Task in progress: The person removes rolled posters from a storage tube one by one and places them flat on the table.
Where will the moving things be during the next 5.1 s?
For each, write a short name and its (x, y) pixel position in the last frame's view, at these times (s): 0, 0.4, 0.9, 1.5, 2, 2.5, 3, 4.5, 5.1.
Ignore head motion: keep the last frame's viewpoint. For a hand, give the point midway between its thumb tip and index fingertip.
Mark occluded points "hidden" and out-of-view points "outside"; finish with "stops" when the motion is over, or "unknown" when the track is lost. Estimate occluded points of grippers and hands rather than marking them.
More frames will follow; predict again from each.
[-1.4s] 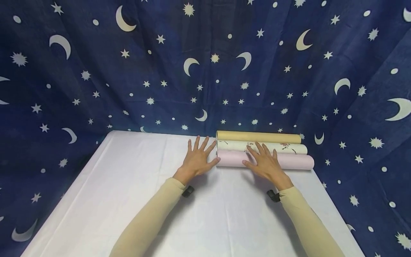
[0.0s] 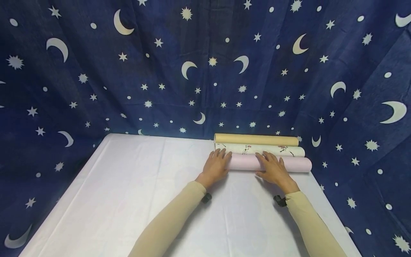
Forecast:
pink storage tube: (263, 163) (263, 163) (263, 164) (261, 167) (254, 169) (244, 173) (237, 176) stops
left hand: (231, 161) (232, 164) (232, 162) (224, 165) (213, 170) (203, 174) (198, 176) (179, 172) (183, 175)
right hand: (258, 163) (260, 164) (264, 165) (258, 168) (249, 170) (240, 174) (235, 177) (206, 176) (205, 176)

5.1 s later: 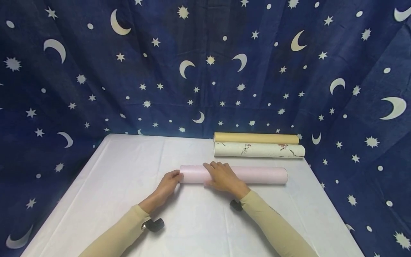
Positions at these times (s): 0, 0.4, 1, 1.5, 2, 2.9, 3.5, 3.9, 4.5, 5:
pink storage tube: (234, 175) (234, 175) (233, 174) (234, 174) (234, 174) (242, 173) (247, 173) (250, 173) (256, 172) (259, 173)
left hand: (182, 174) (182, 174) (178, 174) (171, 174) (167, 173) (161, 172) (158, 172) (157, 171) (152, 169) (150, 168)
right hand: (205, 175) (205, 174) (205, 174) (205, 174) (205, 174) (213, 173) (217, 173) (221, 173) (226, 172) (230, 172)

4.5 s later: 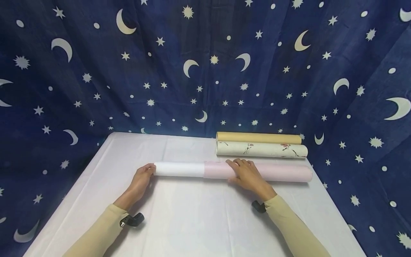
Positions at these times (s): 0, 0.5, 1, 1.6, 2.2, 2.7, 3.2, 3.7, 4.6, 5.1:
pink storage tube: (258, 171) (262, 172) (265, 172) (268, 174) (269, 170) (268, 165) (267, 160) stops
photo poster with white back: (180, 169) (181, 168) (181, 169) (179, 168) (170, 165) (169, 166) (169, 166) (176, 166) (192, 158) (197, 157)
left hand: (155, 167) (153, 166) (149, 165) (143, 165) (128, 165) (127, 165) (128, 166) (134, 160) (155, 151) (155, 149)
right hand: (229, 171) (233, 171) (237, 172) (240, 172) (243, 167) (242, 164) (244, 160) (241, 160) (222, 169) (228, 165)

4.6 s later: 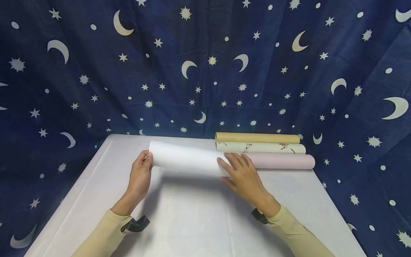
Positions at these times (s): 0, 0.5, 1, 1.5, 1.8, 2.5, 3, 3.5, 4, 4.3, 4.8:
photo poster with white back: (191, 159) (196, 159) (197, 149) (195, 152) (198, 153) (204, 160) (204, 162) (201, 165) (201, 172) (198, 170) (187, 168)
left hand: (154, 153) (154, 150) (170, 154) (187, 160) (186, 160) (186, 163) (173, 155) (174, 159) (173, 166) (171, 164) (161, 163)
right hand: (221, 170) (227, 166) (226, 163) (220, 167) (224, 163) (228, 163) (229, 163) (229, 166) (229, 165) (225, 166) (214, 166)

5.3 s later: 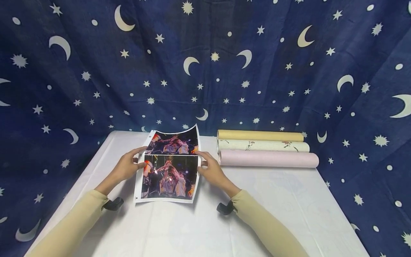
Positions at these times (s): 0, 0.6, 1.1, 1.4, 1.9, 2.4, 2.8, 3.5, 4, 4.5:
photo poster with white back: (170, 162) (151, 158) (145, 157) (142, 157) (136, 158) stops
left hand: (145, 156) (130, 152) (122, 152) (120, 154) (121, 150) (122, 148) (136, 150) (172, 158) (188, 154) (198, 146)
right hand: (197, 160) (179, 156) (171, 156) (169, 159) (171, 155) (182, 153) (198, 158) (224, 163) (240, 162) (251, 156)

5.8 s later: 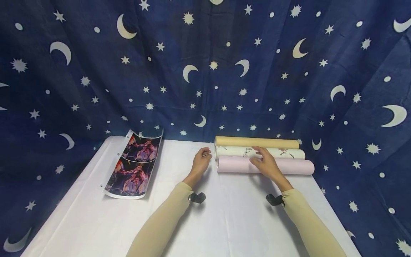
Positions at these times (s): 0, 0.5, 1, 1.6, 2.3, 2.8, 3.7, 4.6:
white floral storage tube: (260, 152) (261, 152) (261, 152) (264, 148) (266, 146) (269, 149) (260, 173) (251, 188)
left hand: (211, 152) (215, 151) (219, 151) (227, 141) (224, 140) (220, 146) (206, 171) (198, 186)
right hand: (254, 152) (250, 150) (249, 150) (253, 148) (254, 145) (254, 150) (242, 174) (233, 189)

